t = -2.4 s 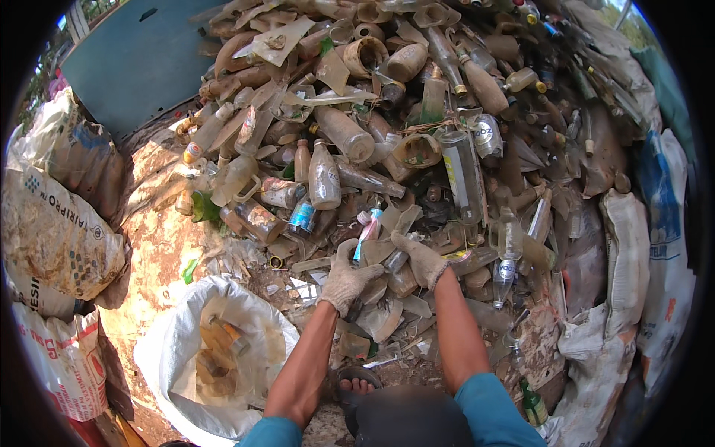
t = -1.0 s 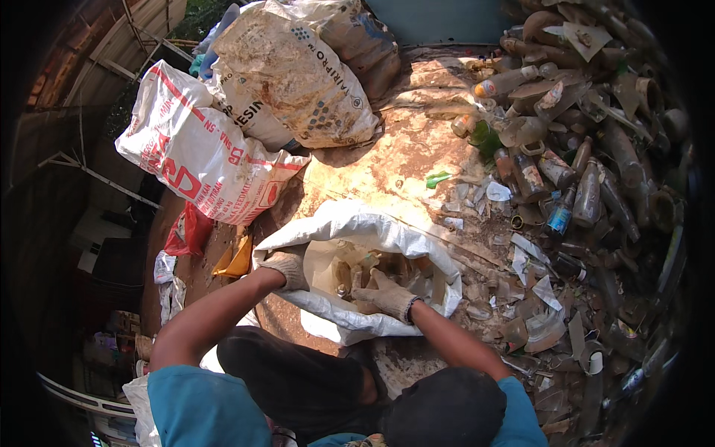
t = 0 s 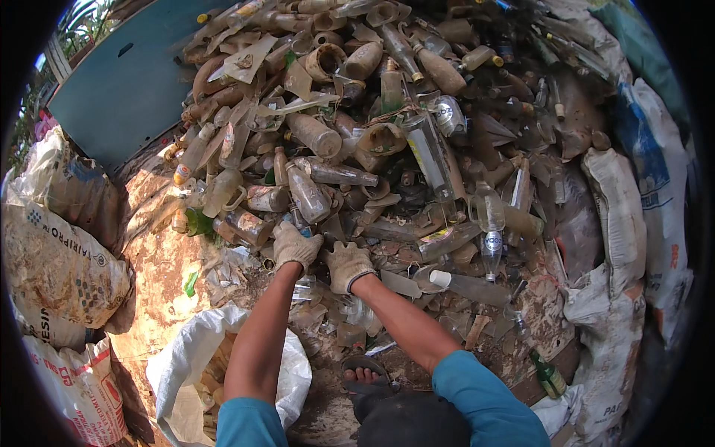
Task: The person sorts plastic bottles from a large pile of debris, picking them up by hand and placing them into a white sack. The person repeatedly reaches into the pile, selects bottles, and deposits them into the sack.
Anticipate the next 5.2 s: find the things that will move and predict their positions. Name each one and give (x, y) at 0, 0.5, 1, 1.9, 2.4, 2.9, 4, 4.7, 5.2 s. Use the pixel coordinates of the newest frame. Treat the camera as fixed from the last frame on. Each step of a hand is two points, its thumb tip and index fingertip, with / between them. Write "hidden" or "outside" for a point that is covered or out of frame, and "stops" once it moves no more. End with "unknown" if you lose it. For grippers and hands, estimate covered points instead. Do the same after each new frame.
open white woven sack: (218, 374) (218, 374) (218, 374) (218, 374) (218, 374) (218, 374) (218, 374) (218, 374) (172, 434)
small brown bottle with light blue label: (297, 223) (294, 244) (312, 307) (378, 287) (394, 288) (390, 280) (376, 296) (207, 374) hidden
small dark glass bottle: hidden hidden (431, 306) (436, 280) (435, 285) (423, 281) (400, 310) (236, 387) hidden
left hand: (317, 238)/(289, 228) (314, 259)/(296, 245) (320, 305)/(315, 303) (391, 286)/(352, 283) (405, 295)/(366, 289) (411, 284)/(368, 283) (384, 308)/(368, 290) (206, 385)/(213, 392) unknown
right hand: (337, 278)/(330, 256) (375, 282)/(402, 256) (410, 301)/(429, 301) (441, 272)/(438, 271) (442, 276)/(434, 277) (427, 281)/(425, 272) (411, 294)/(392, 279) (220, 372)/(221, 381) (221, 436)/(204, 421)

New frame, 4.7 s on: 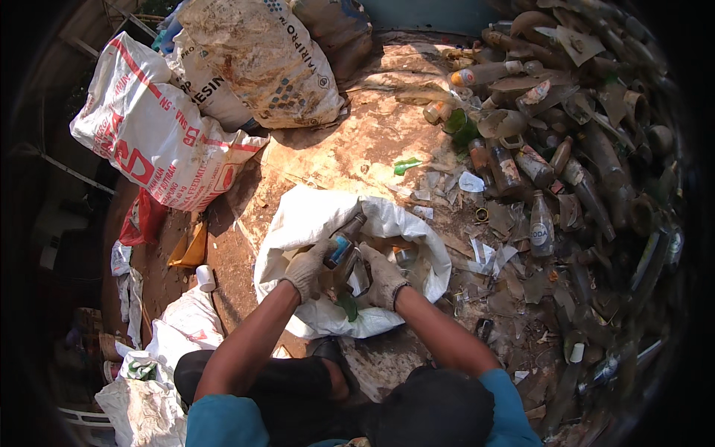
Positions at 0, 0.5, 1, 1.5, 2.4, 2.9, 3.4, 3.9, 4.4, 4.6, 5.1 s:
open white woven sack: (352, 263) (250, 253) (374, 294) (360, 276) (351, 273) (351, 273) (324, 290) (368, 279) (468, 315) stops
dusty brown bottle with worn label: (505, 169) (505, 169) (505, 169) (505, 169) (505, 169) (487, 256) hidden hidden hidden hidden hidden
small clear vodka bottle: (600, 371) (600, 371) (600, 371) (600, 371) (600, 371) (600, 371) (600, 371) (600, 371) (600, 371) (600, 371) (596, 348)
clear glass mug: (625, 343) (625, 343) (625, 343) (625, 343) (625, 343) (625, 343) (625, 343) (625, 343) (625, 343) (625, 343) (604, 332)
left hand: (333, 247)/(326, 255) (162, 221)/(161, 225) (385, 361)/(423, 311) (396, 215)/(415, 194) (522, 172)/(507, 188) (481, 300)/(448, 273) (287, 360)/(260, 312) (340, 395)/(354, 308) (435, 372)/(458, 297) (532, 353)/(567, 318) (557, 358)/(582, 355)
right hand: (359, 249)/(347, 256) (302, 297)/(298, 272) (484, 320)/(488, 301) (513, 282)/(534, 265) (502, 268)/(521, 254) (521, 273)/(520, 265) (331, 295)/(324, 298) (365, 221)/(369, 210) (525, 340)/(533, 316) (606, 371)/(612, 381) (600, 344)/(605, 359)

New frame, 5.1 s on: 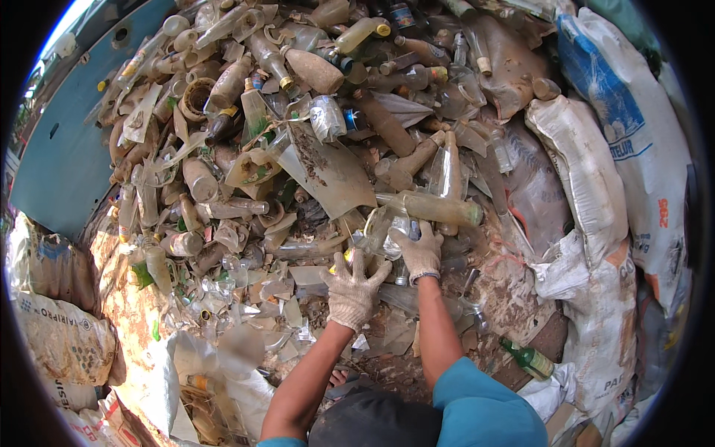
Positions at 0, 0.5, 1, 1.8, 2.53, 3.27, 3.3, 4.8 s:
open white woven sack: (218, 391) (218, 391) (218, 391) (190, 444) (213, 419) (211, 394) stops
tall clear bottle with yellow label: (299, 175) (299, 175) (299, 175) (299, 175) (299, 175) (299, 257) (303, 252) (338, 295)
frosted bottle with white cap: (402, 298) (384, 330) (353, 346) (254, 425) hidden hidden hidden hidden
small clear vodka bottle: (399, 235) (385, 283) (374, 294) hidden hidden hidden hidden hidden
clear glass mug: (378, 229) (371, 274) (361, 286) hidden hidden hidden hidden hidden
large flat glass pane: (326, 170) (326, 170) (326, 170) (326, 170) (326, 170) (363, 231) (365, 232) (261, 308)
left hand: (373, 292)/(386, 263) (351, 315)/(359, 290) (327, 320)/(336, 305) outside outside (330, 282)/(294, 269) (335, 276)/(295, 264) (356, 319)/(344, 286)
right hand: (391, 234)/(423, 222) (377, 278)/(381, 269) (368, 292)/(357, 282) (201, 423)/(204, 412) outside/(226, 435) (377, 271)/(383, 265) (375, 268)/(380, 261) (396, 273)/(411, 268)

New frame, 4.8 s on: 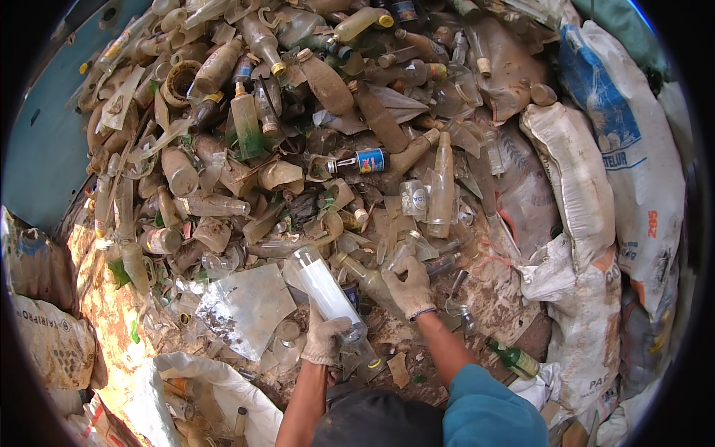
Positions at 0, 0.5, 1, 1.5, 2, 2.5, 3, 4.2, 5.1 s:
open white woven sack: (207, 405) (207, 405) (207, 405) (207, 405) (207, 405) (207, 405) (207, 405) (207, 405) (194, 435)
tall clear bottle with yellow label: (332, 302) (333, 312) (332, 314) (332, 312) (331, 315) (330, 312) (330, 311) (264, 293) hidden
short clear bottle with white label: (414, 199) (414, 199) (419, 185) (385, 230) (372, 266) (372, 266) (372, 266) hidden hidden
small dark bottle with pale cap: (357, 209) (357, 209) (357, 209) (357, 209) (368, 206) (359, 210) (392, 248) (306, 264) hidden
left hand: (345, 322)/(330, 287) (353, 326)/(339, 304) (350, 324)/(341, 303) (350, 324)/(340, 302) (346, 323)/(339, 302) (346, 323)/(341, 305) (359, 324)/(340, 304) (296, 336)/(274, 281) outside
right hand: (384, 275)/(398, 269) (414, 216)/(407, 230) (408, 193)/(434, 183) (379, 230)/(392, 203) (369, 216)/(374, 199) (359, 219)/(368, 200) (397, 263)/(410, 245) (298, 299)/(293, 247) (211, 396)/(201, 383)

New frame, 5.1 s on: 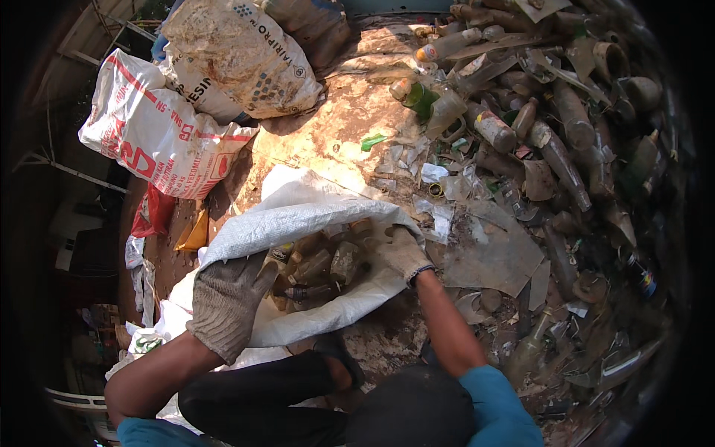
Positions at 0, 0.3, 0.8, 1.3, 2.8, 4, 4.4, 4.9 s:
open white woven sack: (313, 259) (338, 252) stops
dusty yellowish long-neck bottle: (530, 349) (530, 349) (517, 355) (515, 347) (534, 361) (537, 375) (523, 332) (509, 370)
slim bottle with gray label: (589, 392) (589, 392) (563, 402) (584, 403) (575, 367) hidden (518, 374) hidden
left hand: (256, 294)/(271, 266) (401, 346)/(432, 308) (520, 381)/(519, 334) (508, 371)/(526, 338) (533, 378)/(551, 349) (519, 389)/(545, 361) (531, 344)/(543, 321) (515, 385)/(517, 359)
right hand: (368, 256)/(371, 239) (463, 311)/(482, 293) (550, 398)/(560, 415) (574, 385)/(583, 394) (553, 361)/(569, 356) (585, 358)/(587, 351) (562, 383)/(576, 368) (562, 379)/(559, 389)

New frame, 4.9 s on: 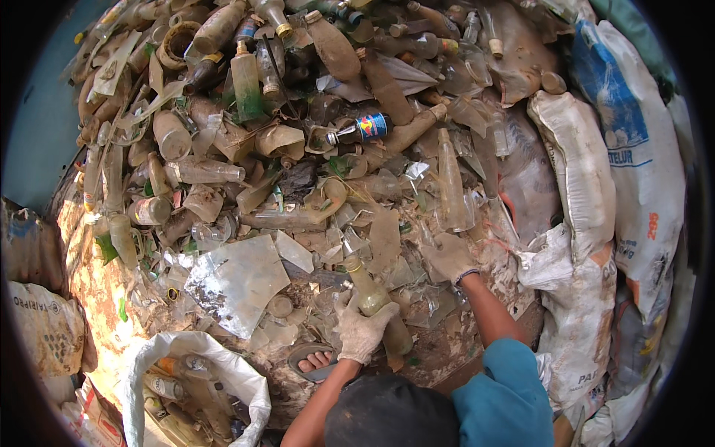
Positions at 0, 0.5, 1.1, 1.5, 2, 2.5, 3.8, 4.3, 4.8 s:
open white woven sack: (195, 389) (195, 389) (195, 389) (195, 389) (195, 389) (195, 389) (195, 389) (193, 415) (201, 399)
dusty yellowish long-neck bottle: (377, 304) (393, 295) (391, 272) (351, 287) (345, 290) (344, 290) (251, 312) hidden hidden
bunch of clear broken glass pieces: (425, 246) (409, 255) (382, 242) (379, 255) (373, 260) (371, 261) (297, 295) hidden hidden
left hand: (391, 308)/(368, 294) (410, 310)/(388, 283) (405, 295)/(378, 260) (369, 270)/(315, 237) (372, 270)/(337, 238) (371, 281)/(333, 242) (286, 289)/(261, 241) outside/(184, 445) (232, 431)/(212, 394)
right hand: (424, 250)/(435, 253) (407, 260)/(405, 247) (392, 249)/(388, 235) (383, 268)/(383, 234) (378, 276)/(370, 233) (376, 278)/(365, 234) (299, 290)/(289, 245) outside/(196, 414) (200, 384)/(182, 354)

